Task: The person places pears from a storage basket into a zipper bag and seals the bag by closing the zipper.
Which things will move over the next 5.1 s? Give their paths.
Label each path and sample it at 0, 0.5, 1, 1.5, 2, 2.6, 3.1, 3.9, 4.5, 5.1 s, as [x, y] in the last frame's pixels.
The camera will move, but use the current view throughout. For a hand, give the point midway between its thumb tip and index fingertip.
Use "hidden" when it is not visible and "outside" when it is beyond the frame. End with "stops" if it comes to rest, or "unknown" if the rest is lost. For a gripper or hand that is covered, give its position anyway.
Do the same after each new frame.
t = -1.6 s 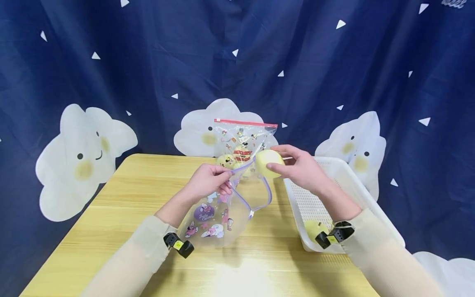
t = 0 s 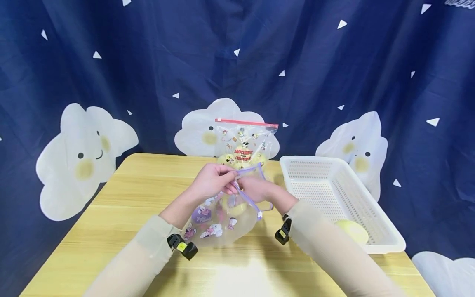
yellow pear: [235, 204] [226, 205] [216, 207] stops
yellow pear: [318, 230] [318, 230] [318, 230] [318, 230] [318, 230] [318, 230] [317, 232] [317, 231] [316, 207] [299, 178]

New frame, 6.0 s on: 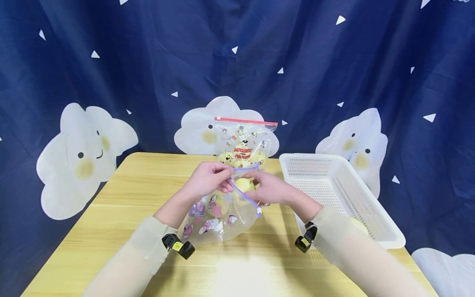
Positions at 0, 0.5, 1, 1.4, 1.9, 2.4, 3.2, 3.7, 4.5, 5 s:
yellow pear: [244, 190] [235, 202] stops
yellow pear: [358, 227] [358, 227] [358, 227] [358, 227] [358, 227] [358, 227] [358, 227] [350, 222] [338, 213] [315, 191]
right hand: [238, 188] [233, 197] [235, 195] [238, 200] [250, 201] [284, 187] [338, 220] unknown

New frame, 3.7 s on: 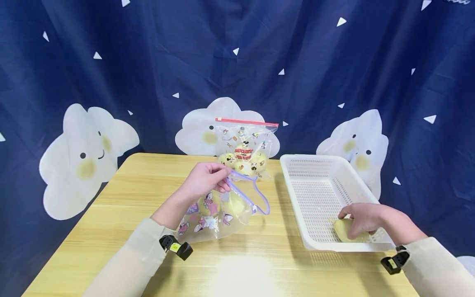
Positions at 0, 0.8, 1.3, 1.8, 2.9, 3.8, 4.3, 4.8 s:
yellow pear: [347, 223] [339, 214] [317, 192] [292, 178] hidden hidden hidden hidden
left hand: [231, 173] [231, 174] [231, 174] [231, 173] [235, 173] [230, 171] [228, 170] [224, 158]

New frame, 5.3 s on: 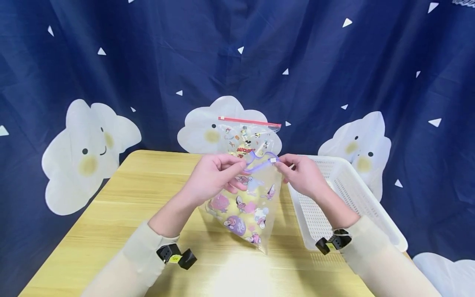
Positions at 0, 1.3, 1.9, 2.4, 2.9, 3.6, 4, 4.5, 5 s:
clear bag with purple zipper: [243, 202] [245, 197] [250, 186] [250, 188] stops
left hand: [246, 167] [234, 150] [202, 156] [199, 157] [267, 160] [298, 163] [293, 164] [278, 163] [246, 162]
right hand: [275, 167] [284, 168] [303, 166] [303, 168] [301, 169] stops

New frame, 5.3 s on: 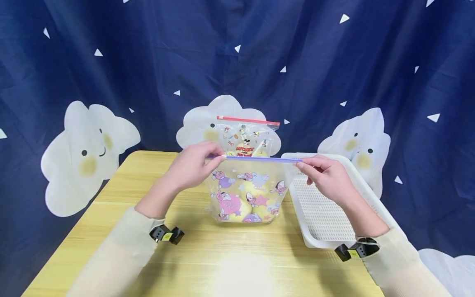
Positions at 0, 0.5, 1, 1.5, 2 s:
clear bag with purple zipper: [247, 189] [247, 188] [245, 177] [243, 164] hidden
left hand: [222, 159] [200, 158] [199, 139] [205, 126] unknown
right hand: [297, 167] [297, 166] [295, 153] [285, 137] unknown

